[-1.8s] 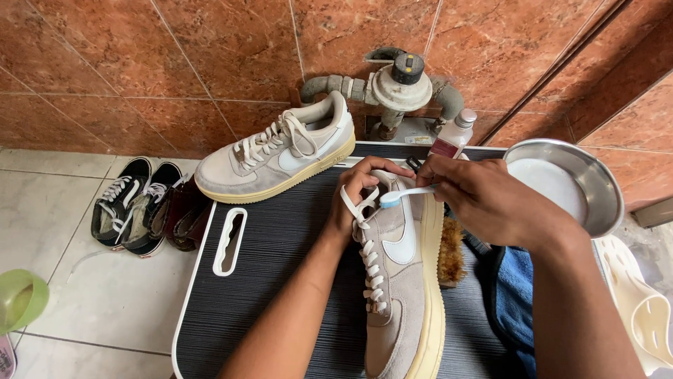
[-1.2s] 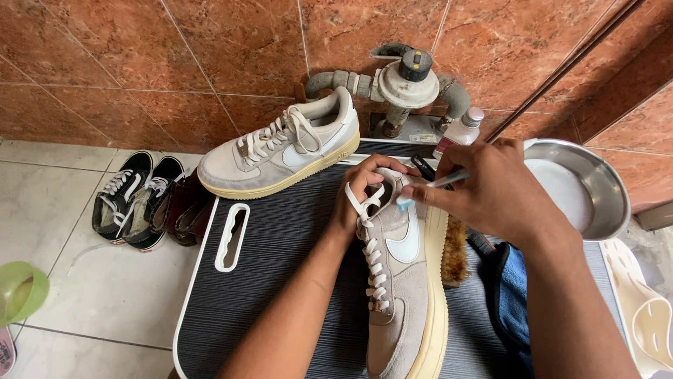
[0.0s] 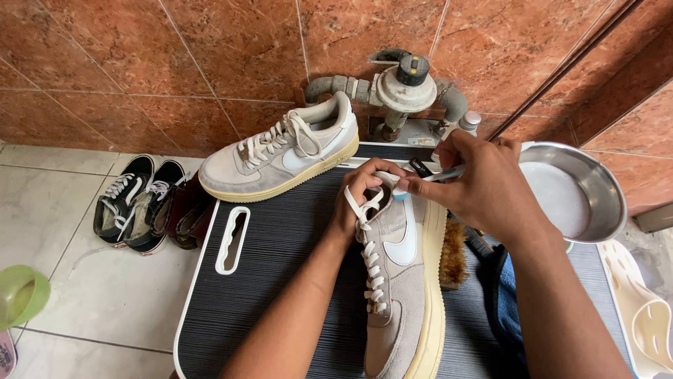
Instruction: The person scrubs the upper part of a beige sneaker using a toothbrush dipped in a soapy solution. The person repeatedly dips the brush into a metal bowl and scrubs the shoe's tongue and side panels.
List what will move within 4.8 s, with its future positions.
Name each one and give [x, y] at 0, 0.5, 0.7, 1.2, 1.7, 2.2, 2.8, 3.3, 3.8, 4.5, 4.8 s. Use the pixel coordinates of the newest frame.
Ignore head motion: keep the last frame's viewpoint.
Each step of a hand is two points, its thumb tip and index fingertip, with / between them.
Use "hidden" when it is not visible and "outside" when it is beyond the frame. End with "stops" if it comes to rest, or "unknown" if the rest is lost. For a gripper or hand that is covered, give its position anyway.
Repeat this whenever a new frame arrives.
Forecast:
white and blue toothbrush: [452, 174] [447, 194] [454, 170] [444, 196] [442, 184] [432, 197] [437, 199] [450, 179] [443, 189] [436, 197] [430, 200]
right hand: [398, 191]/[442, 176] [399, 213]/[445, 194] [403, 184]/[444, 168] [396, 215]/[447, 195] [389, 208]/[431, 186] [382, 222]/[424, 198] [388, 225]/[433, 201] [399, 189]/[444, 177] [394, 212]/[440, 193] [387, 223]/[432, 202] [381, 228]/[424, 202]

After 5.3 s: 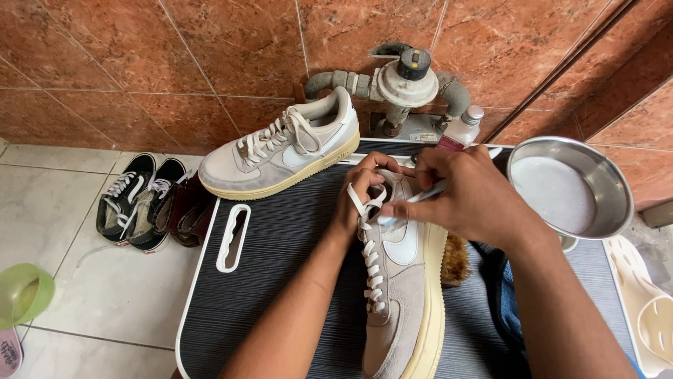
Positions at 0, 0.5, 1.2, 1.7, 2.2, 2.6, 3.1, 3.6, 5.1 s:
white and blue toothbrush: [436, 189] [453, 177] [453, 175] [446, 194] [453, 170] [453, 171] [429, 196] [434, 188] [456, 164]
right hand: [385, 211]/[430, 191] [396, 189]/[447, 180] [397, 191]/[445, 174] [397, 210]/[446, 191] [401, 182]/[450, 167] [399, 182]/[445, 171] [381, 230]/[422, 202] [379, 226]/[422, 194] [399, 190]/[444, 164]

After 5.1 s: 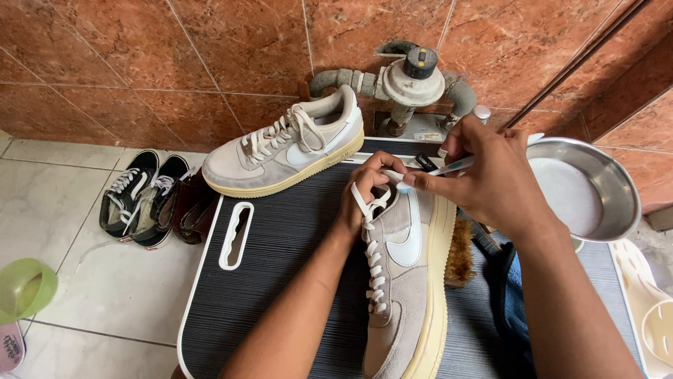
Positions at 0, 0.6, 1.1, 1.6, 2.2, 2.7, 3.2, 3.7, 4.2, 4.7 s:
white and blue toothbrush: [463, 164] [456, 180] [461, 166] [432, 199] [454, 176] [424, 203] [445, 199] [467, 168] [444, 194] [461, 177]
right hand: [405, 189]/[450, 165] [408, 202]/[450, 175] [405, 187]/[449, 157] [387, 230]/[426, 200] [392, 209]/[438, 175] [378, 242]/[413, 204] [395, 237]/[437, 199] [410, 195]/[450, 164] [395, 217]/[435, 193] [403, 206]/[448, 182]

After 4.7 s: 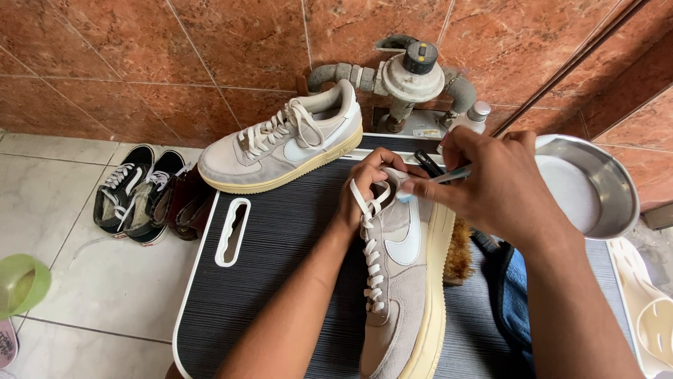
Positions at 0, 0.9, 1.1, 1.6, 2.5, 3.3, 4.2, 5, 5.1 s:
white and blue toothbrush: [460, 174] [452, 180] [474, 192] [573, 187] [560, 191] [455, 192] [461, 176] [456, 173] [454, 177]
right hand: [401, 203]/[447, 179] [399, 205]/[447, 188] [423, 212]/[474, 199] [585, 191]/[572, 187] [570, 190]/[557, 188] [431, 196]/[430, 192] [403, 201]/[444, 189] [399, 193]/[438, 178] [398, 201]/[435, 186]

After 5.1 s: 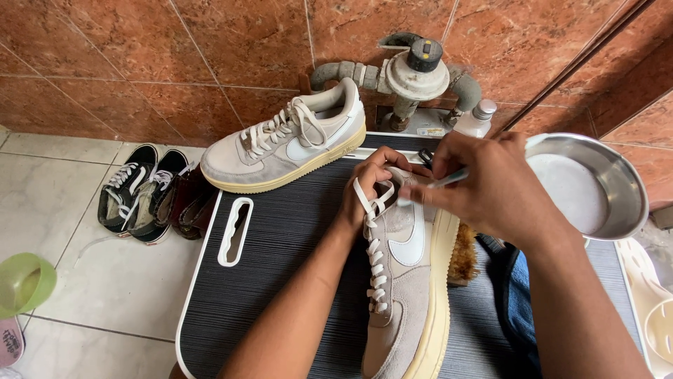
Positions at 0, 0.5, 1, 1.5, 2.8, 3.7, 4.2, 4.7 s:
white and blue toothbrush: [459, 176] [464, 165] [460, 176] [466, 165] [459, 186] [463, 179] [441, 194] [453, 184]
right hand: [401, 200]/[439, 185] [408, 180]/[452, 168] [409, 187]/[448, 173] [408, 182]/[453, 167] [404, 214]/[448, 184] [406, 197]/[449, 174] [389, 221]/[430, 201] [396, 205]/[436, 186]

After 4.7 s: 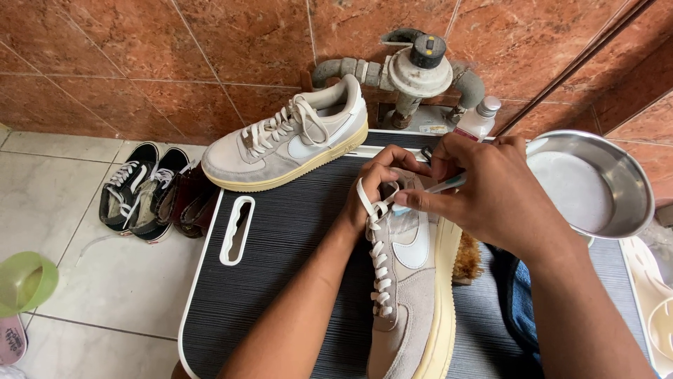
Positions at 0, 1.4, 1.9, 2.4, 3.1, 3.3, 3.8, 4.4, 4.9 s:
white and blue toothbrush: [456, 181] [461, 184] [475, 174] [480, 159] [467, 177] [480, 158] [465, 173] [461, 178] [474, 170]
beige Nike sneaker: [414, 275] [408, 274] [413, 271] [412, 263] stops
left hand: [394, 174]/[414, 169] [403, 181]/[415, 153] [409, 170]/[405, 153] [406, 160]/[417, 148] [409, 159]/[423, 150] stops
right hand: [398, 203]/[439, 183] [407, 209]/[446, 190] [414, 193]/[460, 182] [424, 179]/[470, 168] [419, 202]/[473, 175] [424, 183]/[484, 160] [413, 194]/[464, 170] [409, 192]/[459, 181] [416, 184]/[467, 182]

